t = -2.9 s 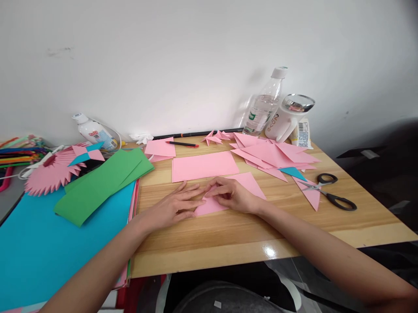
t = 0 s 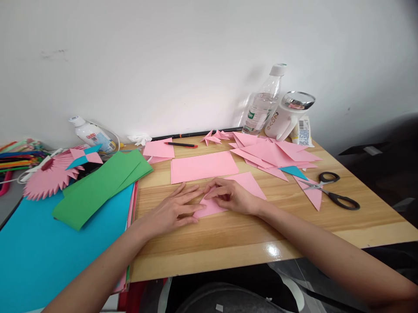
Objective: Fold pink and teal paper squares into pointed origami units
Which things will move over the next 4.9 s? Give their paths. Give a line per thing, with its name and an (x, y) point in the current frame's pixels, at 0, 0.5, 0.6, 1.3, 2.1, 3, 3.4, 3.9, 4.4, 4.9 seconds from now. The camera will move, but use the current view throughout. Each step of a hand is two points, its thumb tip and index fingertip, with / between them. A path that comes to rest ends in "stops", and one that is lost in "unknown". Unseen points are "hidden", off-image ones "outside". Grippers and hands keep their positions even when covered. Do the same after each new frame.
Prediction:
pink paper strip with folded corners: (229, 194) (229, 195) (229, 195) (229, 195) (228, 196) (227, 195) (226, 196) (225, 197) (221, 194) (205, 196)
left hand: (215, 220)/(226, 209) (215, 219)/(227, 211) (215, 216)/(227, 211) (213, 212)/(228, 213) (216, 215)/(229, 215) (215, 214)/(226, 215) (215, 214)/(227, 215) (210, 234)/(220, 221) (202, 231)/(210, 225) (225, 213)/(221, 201)
right hand: (235, 199)/(222, 201) (234, 199)/(223, 202) (234, 199)/(223, 202) (234, 199)/(223, 202) (237, 196)/(227, 202) (228, 189)/(227, 189) (232, 178)/(232, 180) (233, 177)/(233, 177) (255, 176)/(248, 177) (259, 183)/(251, 176)

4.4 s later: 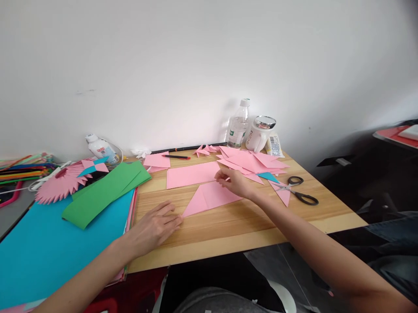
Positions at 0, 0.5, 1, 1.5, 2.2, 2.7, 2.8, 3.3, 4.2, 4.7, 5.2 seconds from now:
pink paper strip with folded corners: (213, 197) (198, 198) (199, 196) (201, 198) (199, 195) (197, 206) (197, 206) (196, 205) (200, 201) stops
left hand: (195, 223)/(202, 220) (215, 211)/(213, 202) (218, 211)/(220, 196) (221, 214)/(221, 197) (215, 203)/(219, 195) (220, 208)/(226, 199) (222, 210)/(225, 202) (219, 209)/(223, 204) (216, 200)/(220, 202) (216, 199)/(219, 201) (215, 200)/(217, 203)
right hand: (240, 181)/(235, 182) (244, 186)/(237, 181) (238, 178)/(235, 177) (239, 183)/(236, 180) (235, 189)/(233, 187) (226, 189)/(227, 187) (228, 189)/(228, 187) (230, 189)/(224, 188) (238, 209)/(226, 200) stops

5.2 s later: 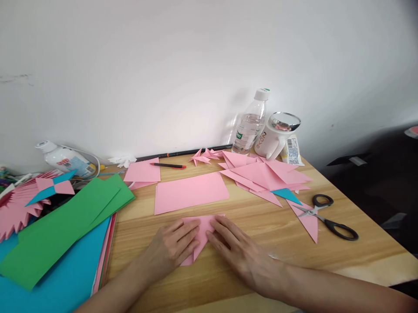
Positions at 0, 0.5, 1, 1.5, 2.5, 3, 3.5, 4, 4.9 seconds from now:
pink paper strip with folded corners: (194, 239) (194, 238) (195, 235) (185, 238) (191, 233) stops
left hand: (214, 241)/(216, 242) (212, 240)/(218, 237) (216, 236)/(216, 219) (208, 225)/(216, 213) (217, 238)/(224, 235) (217, 238)/(221, 238) (218, 241)/(220, 242) stops
right hand: (245, 249)/(225, 235) (244, 246)/(225, 234) (238, 219)/(237, 217) (233, 233)/(220, 229) (237, 235)/(227, 232) (238, 237)/(229, 235) (238, 237)/(231, 239) (239, 235)/(231, 240) (238, 236)/(230, 236)

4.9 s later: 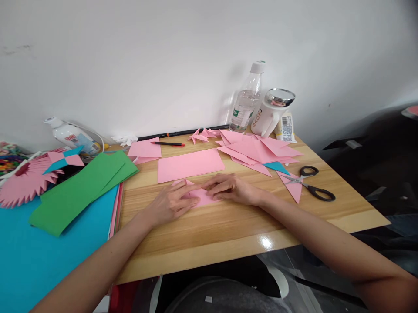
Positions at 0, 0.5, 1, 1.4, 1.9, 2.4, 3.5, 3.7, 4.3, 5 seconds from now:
pink paper strip with folded corners: (189, 195) (189, 194) (189, 195) (189, 195) (189, 195) (189, 195) (183, 199) (178, 198) stops
left hand: (212, 203)/(217, 203) (212, 203)/(217, 202) (212, 203)/(216, 203) (213, 204)/(217, 203) (214, 203)/(217, 203) (214, 204)/(217, 203) (212, 204)/(217, 203) (215, 208)/(218, 207) (218, 204)/(224, 199) (216, 205)/(224, 197)
right hand: (230, 198)/(224, 198) (230, 197)/(223, 197) (230, 197)/(223, 198) (230, 197)/(223, 198) (232, 197)/(231, 201) (237, 197)/(236, 201) (234, 205)/(228, 208) (233, 212)/(230, 211) (227, 209)/(219, 199) (250, 226)/(234, 208)

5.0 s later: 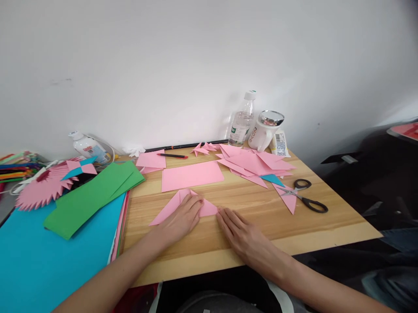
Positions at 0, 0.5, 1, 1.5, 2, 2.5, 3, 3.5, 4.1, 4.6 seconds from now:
pink paper strip with folded corners: (184, 206) (183, 205) (183, 205) (185, 205) (185, 206) (186, 207) (189, 208) (189, 207) (250, 158) (249, 160)
left hand: (218, 212)/(225, 205) (218, 215)/(230, 208) (218, 216)/(227, 209) (213, 200)/(219, 197) (206, 197)/(211, 187) (212, 205)/(218, 198) (204, 194)/(205, 180) (188, 185)/(188, 175) (188, 187)/(192, 187) (188, 186)/(191, 187)
right hand: (250, 235)/(234, 216) (243, 235)/(226, 217) (229, 229)/(219, 211) (222, 231)/(221, 213) (227, 224)/(218, 211) (231, 229)/(217, 215) (230, 229)/(217, 217) (234, 213)/(230, 208) (290, 158)/(295, 146) (237, 168)/(233, 165)

